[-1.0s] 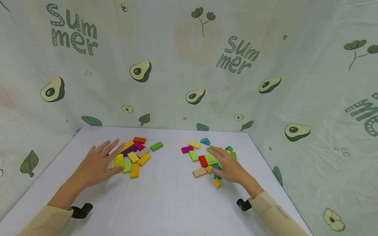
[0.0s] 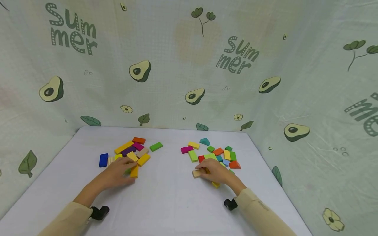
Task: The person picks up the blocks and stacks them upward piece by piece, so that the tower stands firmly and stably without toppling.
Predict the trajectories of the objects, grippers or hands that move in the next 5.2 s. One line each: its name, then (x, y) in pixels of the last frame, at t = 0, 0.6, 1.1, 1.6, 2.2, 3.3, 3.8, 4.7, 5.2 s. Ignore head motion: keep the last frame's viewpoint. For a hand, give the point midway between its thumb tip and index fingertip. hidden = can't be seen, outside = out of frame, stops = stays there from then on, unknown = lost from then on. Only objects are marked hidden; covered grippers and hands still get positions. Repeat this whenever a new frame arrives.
orange-yellow rectangular block: (135, 171) (137, 173) (139, 173) (146, 173) (152, 175) stops
natural wood block: (198, 173) (197, 176) (197, 176) (190, 176) (168, 175) (159, 174) stops
left hand: (136, 175) (137, 177) (141, 177) (147, 179) (154, 179) stops
right hand: (198, 175) (196, 178) (197, 179) (190, 179) (167, 178) (158, 179) (161, 178) (192, 158) (193, 161)

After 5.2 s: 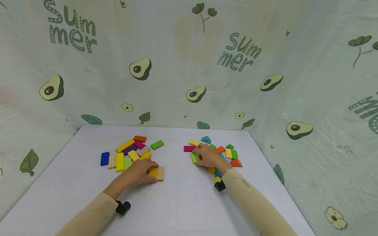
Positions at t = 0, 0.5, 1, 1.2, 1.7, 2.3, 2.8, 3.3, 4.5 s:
light green rectangular block: (194, 157) (193, 160) (183, 169) (178, 172) (168, 173) stops
red rectangular block: (204, 159) (204, 159) (204, 159) (204, 159) (204, 159) (204, 159) (204, 159) (203, 159) (186, 171)
right hand: (194, 160) (193, 163) (182, 172) (175, 176) (165, 177) (165, 177) (189, 165) (203, 161) (183, 174)

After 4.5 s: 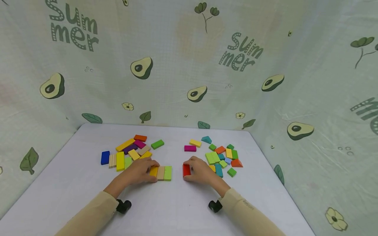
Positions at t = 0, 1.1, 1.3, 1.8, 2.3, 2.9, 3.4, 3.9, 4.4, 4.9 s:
orange-yellow rectangular block: (154, 172) (155, 172) (156, 171) (162, 169) stops
natural wood block: (161, 173) (161, 173) (163, 173) (169, 170) stops
light green rectangular block: (168, 173) (168, 173) (170, 173) (176, 170) stops
red rectangular block: (187, 170) (175, 172) (177, 171) (183, 169) stops
golden yellow rectangular block: (146, 155) (146, 155) (146, 155) (146, 155) (146, 155) (145, 156) (148, 157) (153, 159) (167, 156) (178, 159)
left hand: (158, 176) (159, 176) (160, 176) (167, 173) (168, 172) (147, 158) (147, 160) (152, 160) (166, 158) (177, 160)
right hand: (184, 173) (171, 176) (172, 175) (179, 173) (182, 172) stops

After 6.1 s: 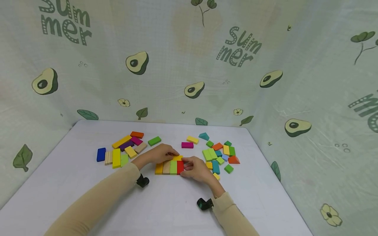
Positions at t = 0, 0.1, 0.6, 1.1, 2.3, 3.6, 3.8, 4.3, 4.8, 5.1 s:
natural wood block: (141, 147) (141, 147) (141, 147) (142, 147) (160, 156) (165, 157) stops
left hand: (176, 158) (177, 158) (161, 149) (142, 150) (158, 157) (161, 159) (162, 159) (161, 159) (152, 155) (136, 159)

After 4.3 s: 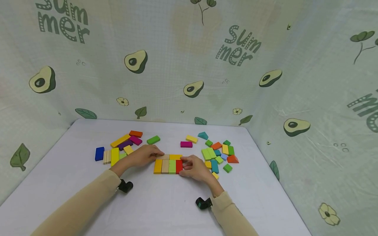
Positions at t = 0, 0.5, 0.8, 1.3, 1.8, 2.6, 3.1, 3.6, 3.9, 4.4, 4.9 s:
light green rectangular block: (122, 156) (122, 156) (122, 156) (122, 161) (126, 164) (130, 165) (135, 167) (161, 172) (169, 174) (172, 177) (174, 177)
left hand: (160, 158) (151, 155) (135, 158) (125, 165) (129, 169) (128, 167) (133, 169) (159, 175) (168, 177) (172, 180) (173, 180)

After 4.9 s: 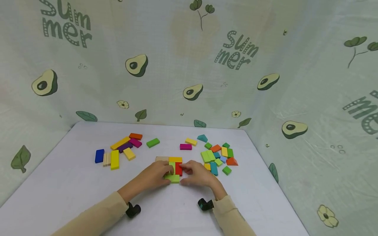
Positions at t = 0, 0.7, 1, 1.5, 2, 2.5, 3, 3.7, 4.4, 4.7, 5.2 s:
pale yellow rectangular block: (129, 153) (129, 153) (129, 153) (129, 153) (131, 155) (132, 157) (133, 160) (146, 173) (157, 178) (158, 178) (160, 178)
left hand: (172, 182) (174, 181) (174, 181) (174, 181) (149, 161) (132, 161) (131, 163) (146, 176) (157, 182) (159, 182) (160, 182)

